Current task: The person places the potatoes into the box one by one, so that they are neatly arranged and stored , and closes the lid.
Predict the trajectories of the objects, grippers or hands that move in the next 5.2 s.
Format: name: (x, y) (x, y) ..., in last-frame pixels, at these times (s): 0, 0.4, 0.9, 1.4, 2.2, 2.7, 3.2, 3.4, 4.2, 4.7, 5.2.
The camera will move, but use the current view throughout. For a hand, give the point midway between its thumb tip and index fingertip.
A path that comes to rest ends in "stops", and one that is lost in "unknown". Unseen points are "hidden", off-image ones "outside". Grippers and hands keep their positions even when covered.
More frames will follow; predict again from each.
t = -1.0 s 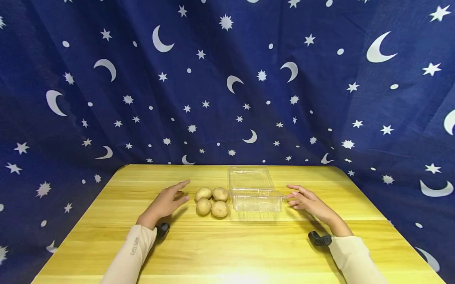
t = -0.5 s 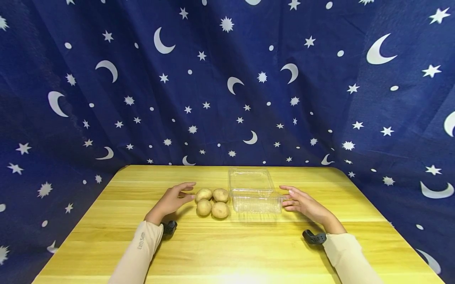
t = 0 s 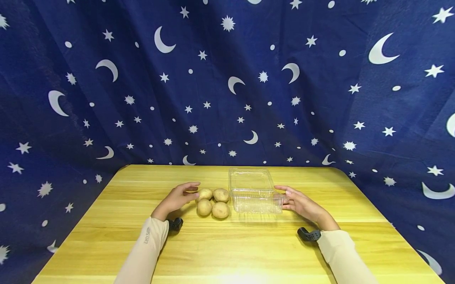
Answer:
oval yellow potato: (204, 195) (204, 195) (204, 195) (204, 195) (204, 195) (202, 193) (201, 192) (201, 190) (201, 183) (211, 184) (222, 188)
left hand: (202, 191) (205, 191) (207, 193) (207, 193) (206, 193) (205, 193) (203, 191) (202, 189) (203, 182) (212, 183) (225, 187)

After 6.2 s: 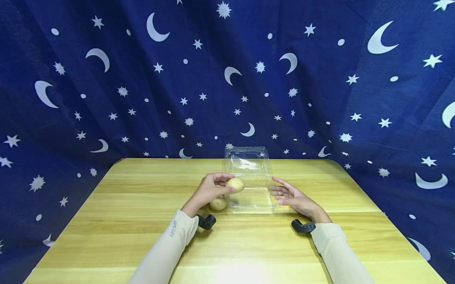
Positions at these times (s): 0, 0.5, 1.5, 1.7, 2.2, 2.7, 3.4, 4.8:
oval yellow potato: (235, 185) (244, 185) (259, 186) (261, 187) (264, 188) (265, 193) (265, 200) (263, 200)
left hand: (239, 185) (248, 185) (263, 186) (265, 187) (268, 188) (271, 194) (270, 201) (269, 200)

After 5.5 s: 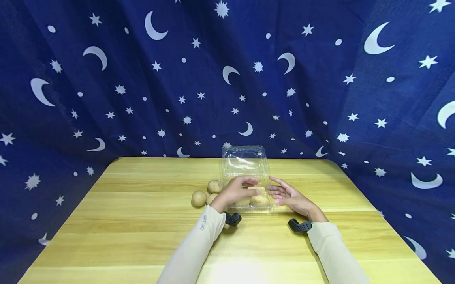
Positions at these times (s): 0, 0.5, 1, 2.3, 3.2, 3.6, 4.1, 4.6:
left hand: (264, 189) (258, 184) (249, 183) (221, 183) (206, 187) (204, 192) (204, 198) (204, 199)

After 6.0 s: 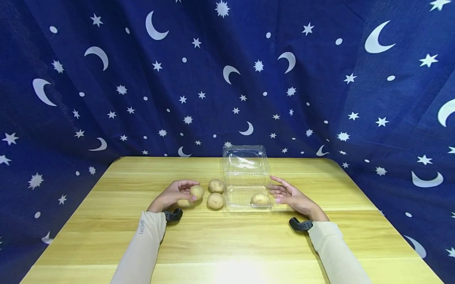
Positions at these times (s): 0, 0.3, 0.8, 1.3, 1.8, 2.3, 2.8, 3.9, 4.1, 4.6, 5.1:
round yellow potato: (197, 192) (199, 191) (201, 189) (206, 188) (214, 187) (221, 187) (231, 188) (242, 193) (243, 194) (245, 197) (244, 199)
left hand: (201, 193) (203, 191) (205, 189) (211, 188) (218, 187) (225, 188) (235, 188) (248, 194) (249, 195) (251, 199) (248, 201)

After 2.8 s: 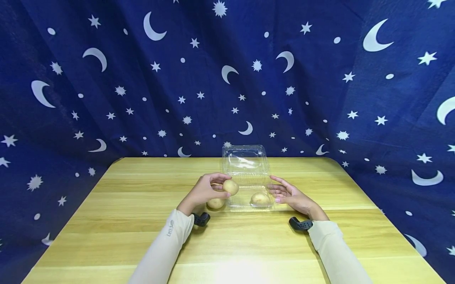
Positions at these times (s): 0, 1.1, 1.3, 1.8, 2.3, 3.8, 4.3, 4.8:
round yellow potato: (230, 188) (241, 193) (242, 194) (244, 197) stops
left hand: (235, 188) (247, 194) (249, 195) (251, 198) (248, 201) (242, 185) (235, 180) (225, 174)

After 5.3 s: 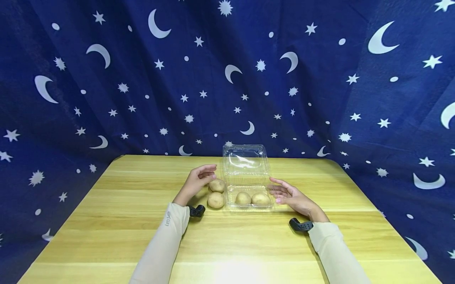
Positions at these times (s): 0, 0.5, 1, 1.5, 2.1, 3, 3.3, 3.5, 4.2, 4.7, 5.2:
brownish yellow potato: (217, 186) (217, 186) (217, 186) (216, 185) (216, 185) (213, 182) (211, 180) (210, 178) (212, 175) (215, 174) (221, 175)
left hand: (219, 172) (218, 177) (220, 182) (222, 183) (221, 183) (218, 180) (215, 178) (215, 176) (217, 174) (220, 173) (227, 173)

